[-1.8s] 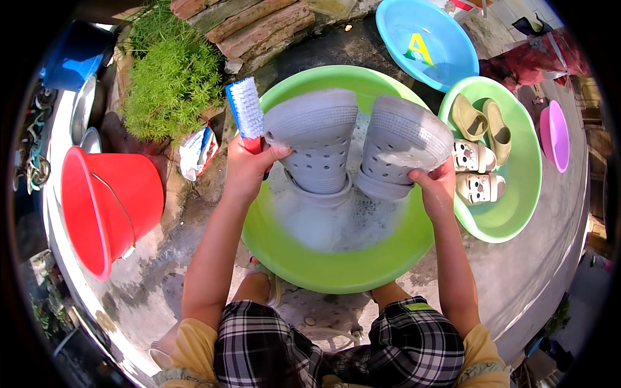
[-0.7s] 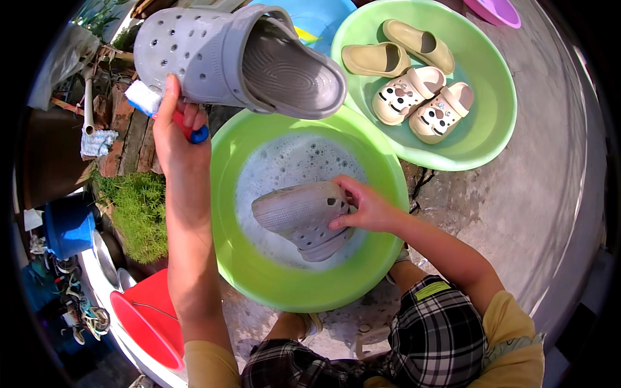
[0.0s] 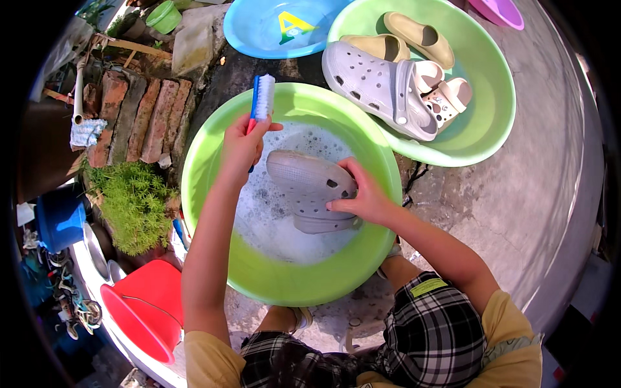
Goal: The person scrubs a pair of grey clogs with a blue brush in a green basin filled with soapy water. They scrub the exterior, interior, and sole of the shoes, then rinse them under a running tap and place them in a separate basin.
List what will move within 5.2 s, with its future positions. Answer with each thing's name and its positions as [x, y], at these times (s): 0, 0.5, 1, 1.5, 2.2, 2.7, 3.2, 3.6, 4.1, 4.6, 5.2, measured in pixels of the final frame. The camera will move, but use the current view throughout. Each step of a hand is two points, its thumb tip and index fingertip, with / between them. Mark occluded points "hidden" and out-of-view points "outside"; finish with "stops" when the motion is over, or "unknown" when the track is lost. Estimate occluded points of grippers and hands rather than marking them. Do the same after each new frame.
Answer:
blue scrub brush with red handle: [260, 109] [269, 171] [249, 178] [267, 173] [269, 179] [255, 165] [237, 169] [239, 169] [257, 155] [259, 156] [253, 156]
grey clog: [313, 190] [305, 194] [302, 208] [307, 217] [306, 217] [300, 216] [288, 218] [297, 209] [300, 213] stops
left hand: [268, 118]/[271, 119] [271, 179]/[271, 174] [252, 185]/[259, 187] [266, 187]/[262, 168] [260, 191]/[259, 170] [252, 183]/[250, 163] [239, 184]/[237, 166] [238, 182]/[234, 171] [261, 169]/[259, 151] [263, 168]/[260, 154] [265, 170]/[257, 162]
right hand: [326, 209]/[330, 170] [309, 197]/[299, 141] [296, 202]/[300, 177] [300, 202]/[298, 174] [305, 210]/[293, 183] [305, 213]/[292, 192] [300, 222]/[290, 196] [294, 201]/[297, 168] [295, 196]/[298, 168] [294, 197]/[296, 171] [292, 193]/[298, 176]

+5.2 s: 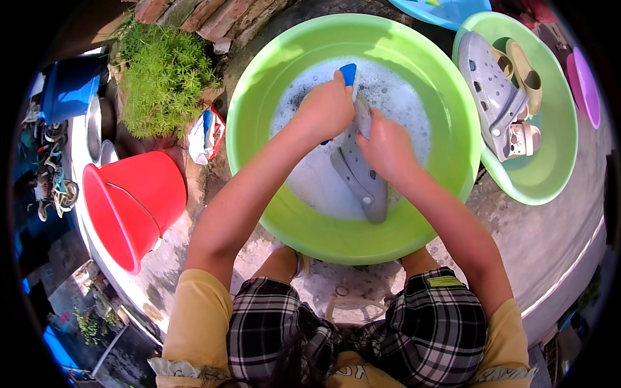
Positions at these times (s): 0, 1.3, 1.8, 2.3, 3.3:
blue scrub brush with red handle: [346, 81] [359, 99] [369, 106] [353, 100] [362, 97]
grey clog: [361, 163] [364, 167] [372, 169] [365, 166] [362, 163]
left hand: [355, 100]/[342, 88] [347, 106]/[342, 86] [356, 119]/[349, 99] [354, 117]/[342, 94] [352, 104]/[352, 91]

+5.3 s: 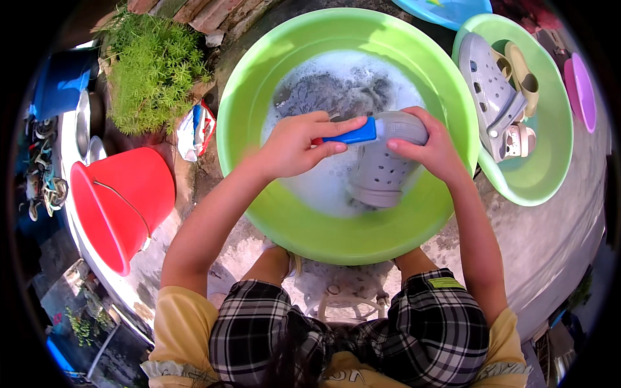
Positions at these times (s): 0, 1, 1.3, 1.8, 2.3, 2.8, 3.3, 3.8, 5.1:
blue scrub brush with red handle: [349, 133] [355, 117] [352, 117] [346, 123] [288, 96] [361, 94] [358, 81] [340, 78] [371, 110]
grey clog: [386, 158] [372, 160] [367, 163] [369, 162] [371, 154] [373, 154] [363, 157] [357, 156] [374, 156]
left hand: [345, 147]/[369, 119] [356, 129]/[377, 100] [354, 133]/[373, 102] [338, 141]/[356, 112] [292, 116]/[290, 95] [360, 121]/[353, 93] [365, 109]/[354, 82] [355, 105]/[336, 81] [363, 133]/[349, 97]
right hand: [387, 148]/[394, 120] [372, 152]/[375, 117] [365, 161]/[364, 128] [368, 151]/[373, 120] [372, 144]/[382, 113] [366, 135]/[387, 104] [365, 128]/[385, 107] [362, 134]/[377, 104] [369, 137]/[378, 98]

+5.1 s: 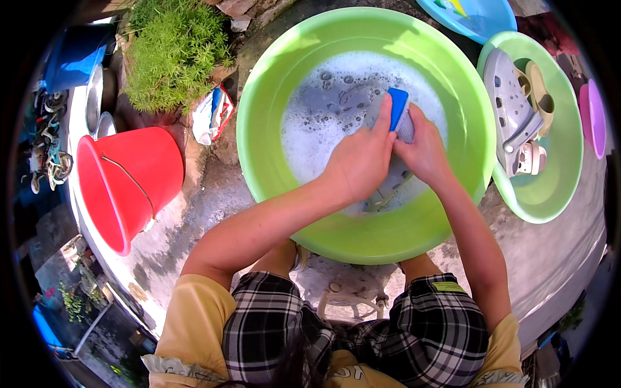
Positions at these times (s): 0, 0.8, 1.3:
blue scrub brush with red handle: [395, 112] [357, 99] [361, 128]
left hand: [386, 133]/[375, 97] [355, 108]/[360, 91] [353, 142]/[369, 118]
right hand: [390, 138]/[401, 100] [397, 158]/[405, 117] [406, 150]/[405, 125]

